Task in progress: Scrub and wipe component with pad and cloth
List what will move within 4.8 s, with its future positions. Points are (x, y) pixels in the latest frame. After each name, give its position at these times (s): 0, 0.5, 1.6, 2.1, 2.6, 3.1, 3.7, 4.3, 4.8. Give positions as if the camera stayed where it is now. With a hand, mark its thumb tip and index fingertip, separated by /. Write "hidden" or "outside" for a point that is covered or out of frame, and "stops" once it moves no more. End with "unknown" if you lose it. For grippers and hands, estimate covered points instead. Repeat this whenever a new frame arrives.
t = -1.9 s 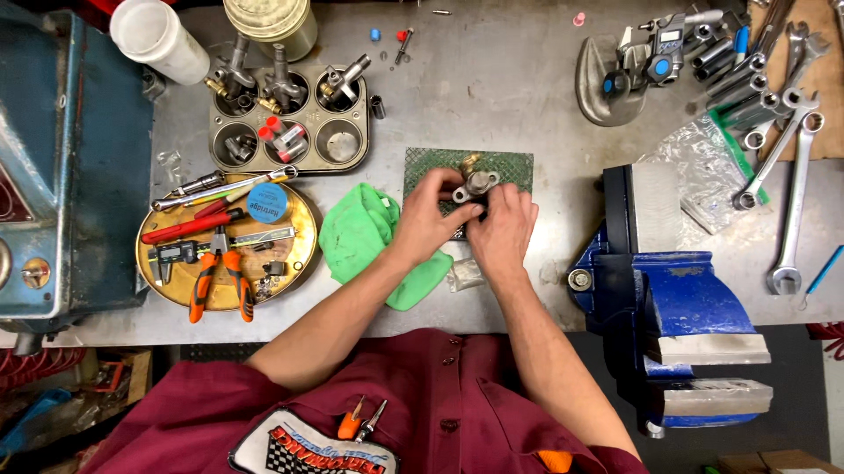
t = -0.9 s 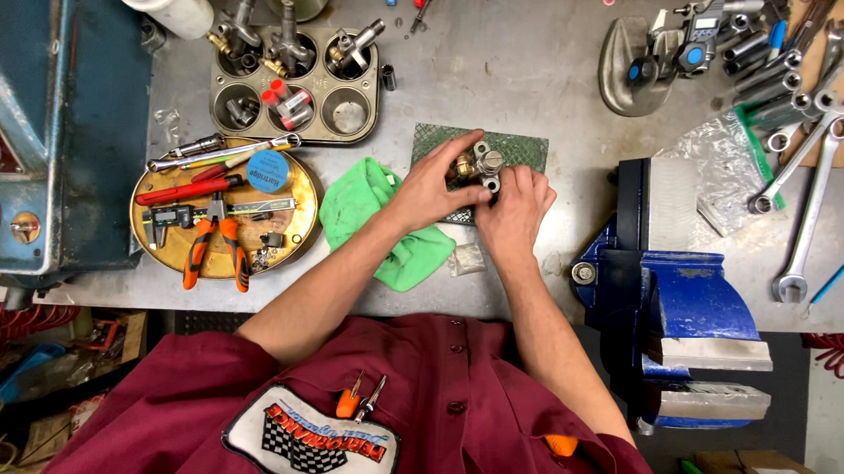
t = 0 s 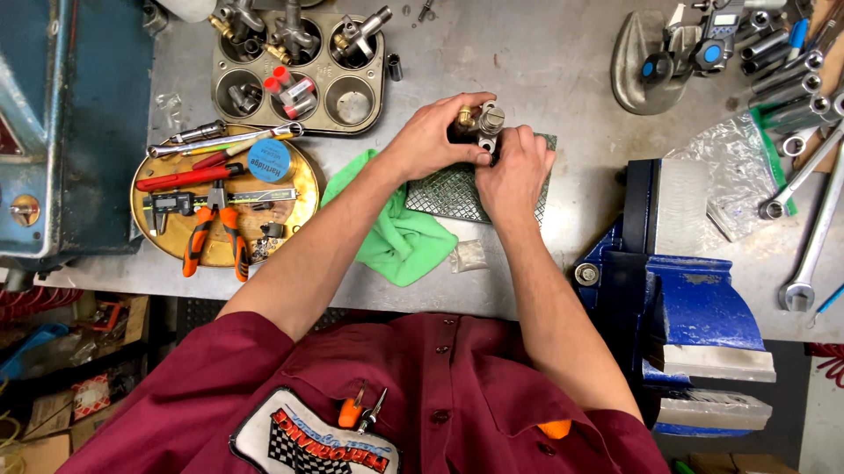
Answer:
metal injector body with brass fitting: (485, 124) (483, 151) (498, 144) (450, 136) (489, 196) (474, 170) (487, 160) (455, 132) (503, 188)
left hand: (494, 164)/(492, 93) (491, 195)/(485, 126) (502, 184)/(503, 118) (459, 173)/(452, 104) (492, 233)/(492, 166) (480, 207)/(482, 141) (494, 197)/(495, 126) (465, 169)/(454, 103) (506, 224)/(506, 159)
right hand: (488, 161)/(498, 152) (487, 188)/(498, 180) (500, 180)/(510, 172) (454, 170)/(466, 159) (488, 224)/(503, 217) (466, 203)/(481, 201) (489, 196)/(503, 182) (462, 166)/(473, 158) (505, 220)/(514, 212)

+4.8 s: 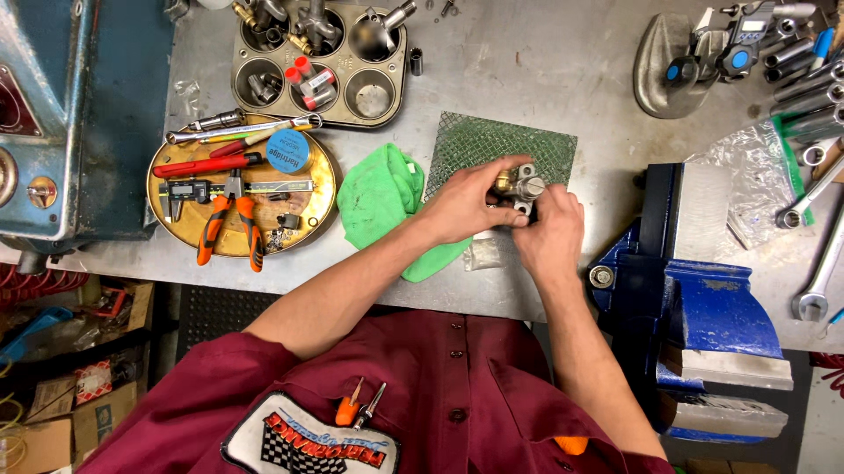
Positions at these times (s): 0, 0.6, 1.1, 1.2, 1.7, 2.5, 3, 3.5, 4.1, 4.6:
metal injector body with brass fitting: (524, 187) (524, 151) (471, 135) (486, 147) (482, 186) (477, 133) (541, 190) (488, 158) (472, 134) (530, 195)
left hand: (527, 223)/(529, 157) (529, 189)/(532, 121) (482, 173)/(474, 107) (495, 182)/(490, 116) (487, 218)/(488, 154) (487, 170)/(480, 104) (543, 227)/(548, 159) (493, 194)/(493, 127) (482, 171)/(475, 104) (534, 229)/(542, 162)
right hand: (522, 219)/(532, 211) (523, 185)/(535, 179) (479, 172)/(489, 161) (490, 182)/(502, 173) (485, 220)/(497, 205) (482, 167)/(494, 160) (537, 220)/(551, 217) (489, 195)/(502, 186) (475, 172)/(488, 163) (527, 228)/(539, 223)

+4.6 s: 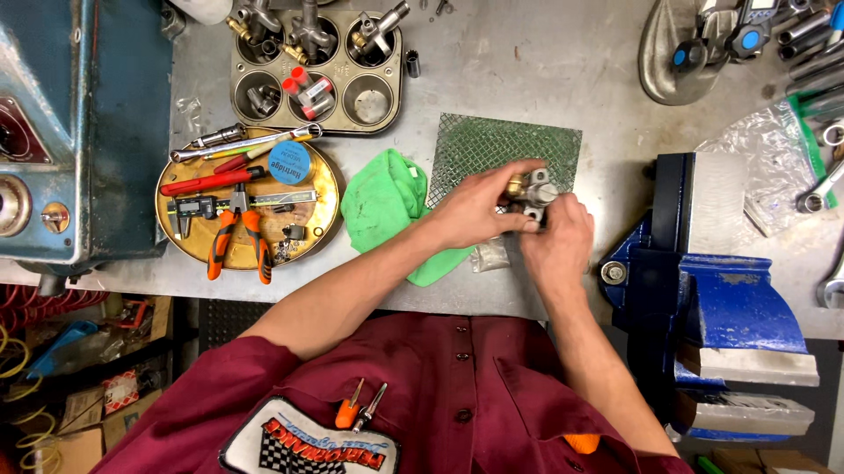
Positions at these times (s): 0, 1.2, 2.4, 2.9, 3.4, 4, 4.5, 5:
metal injector body with brass fitting: (534, 192) (514, 152) (487, 126) (542, 181) (483, 167) (474, 131) (534, 193) (461, 169)
left hand: (539, 228)/(544, 158) (521, 191)/(518, 123) (498, 162)/(492, 95) (546, 223)/(551, 154) (489, 208)/(488, 141) (485, 169)/(476, 104) (537, 234)/(544, 165) (473, 205)/(468, 137)
right hand: (533, 224)/(546, 220) (516, 187)/(529, 181) (495, 157)/(505, 151) (538, 215)/(552, 208) (488, 202)/(500, 190) (481, 167)/(491, 158) (530, 225)/(545, 220) (465, 201)/(481, 185)

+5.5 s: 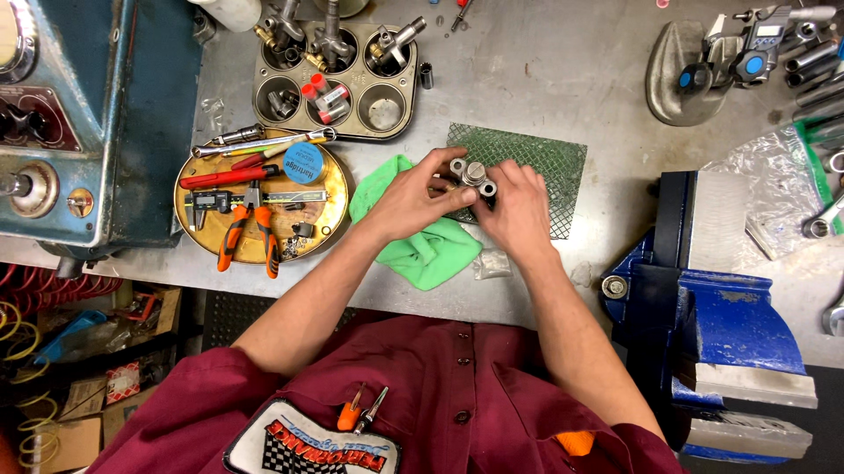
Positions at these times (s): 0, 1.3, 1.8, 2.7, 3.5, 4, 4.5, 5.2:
metal injector body with brass fitting: (472, 178) (535, 140) (540, 136) (498, 140) (515, 156) (523, 204) (523, 162) (493, 154)
left hand: (477, 194)/(462, 151) (538, 160)/(531, 126) (545, 152)/(535, 123) (499, 160)/(490, 128) (518, 178)/(510, 145) (523, 228)/(518, 189) (526, 185)/(519, 148) (496, 172)/(488, 138)
right hand: (476, 201)/(485, 179) (533, 162)/(545, 162) (536, 158)/(544, 167) (499, 161)/(512, 166) (517, 177)/(524, 185) (522, 226)/(528, 227) (525, 184)/(530, 189) (498, 175)/(506, 183)

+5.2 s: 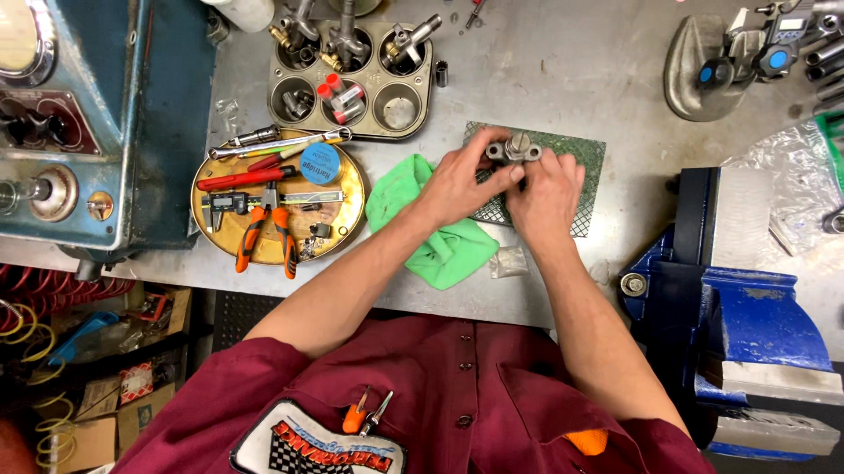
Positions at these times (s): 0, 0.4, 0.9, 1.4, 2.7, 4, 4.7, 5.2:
metal injector body with brass fitting: (514, 151) (550, 198) (523, 174) (526, 143) (546, 159) (514, 182) (543, 137) (559, 179)
left hand: (521, 170)/(510, 136) (554, 220)/(551, 179) (530, 197)/(522, 156) (537, 162)/(525, 128) (553, 180)/(543, 141) (521, 204)/(510, 164) (555, 158)/(541, 121) (569, 205)/(558, 164)
right hand: (517, 172)/(525, 180) (549, 219)/(554, 224) (524, 197)/(532, 198) (526, 167)/(534, 170) (545, 180)/(550, 185) (516, 207)/(523, 207) (543, 158)/(544, 164) (556, 202)/(560, 204)

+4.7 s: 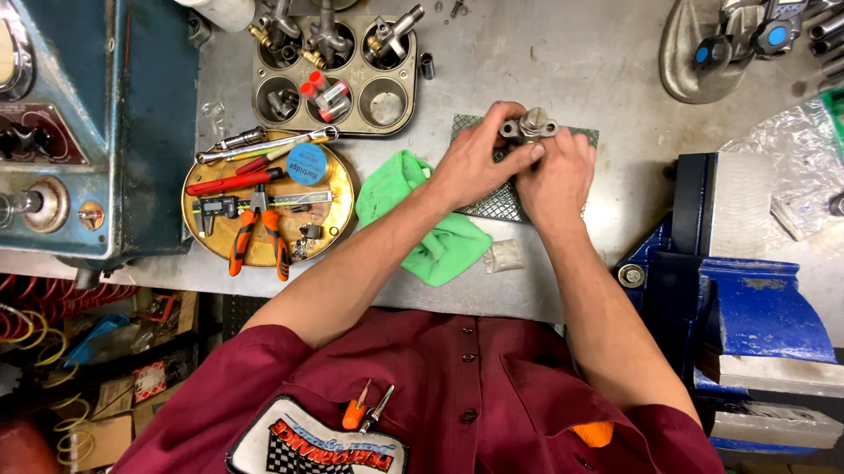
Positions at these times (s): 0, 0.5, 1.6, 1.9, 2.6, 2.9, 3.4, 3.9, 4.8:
metal injector body with brass fitting: (530, 129) (548, 172) (518, 131) (526, 155) (506, 179) (538, 154) (523, 121) (490, 157) (515, 188)
green cloth: (422, 224) (422, 224) (422, 224) (422, 224) (422, 224) (422, 224) (422, 224) (422, 224) (442, 240)
left hand: (541, 151)/(526, 113) (557, 200)/(545, 157) (529, 154)/(514, 117) (535, 182)/(520, 142) (509, 204)/(499, 161) (541, 179)/(532, 137) (531, 140)/(518, 103) (489, 174)/(479, 137) (413, 220)/(413, 211)
right hand: (532, 150)/(535, 157) (548, 194)/(552, 197) (523, 156)/(526, 158) (528, 179)/(533, 181) (512, 202)/(517, 201) (537, 180)/(543, 182) (528, 146)/(531, 147) (479, 178)/(486, 121) (529, 172)/(492, 178)

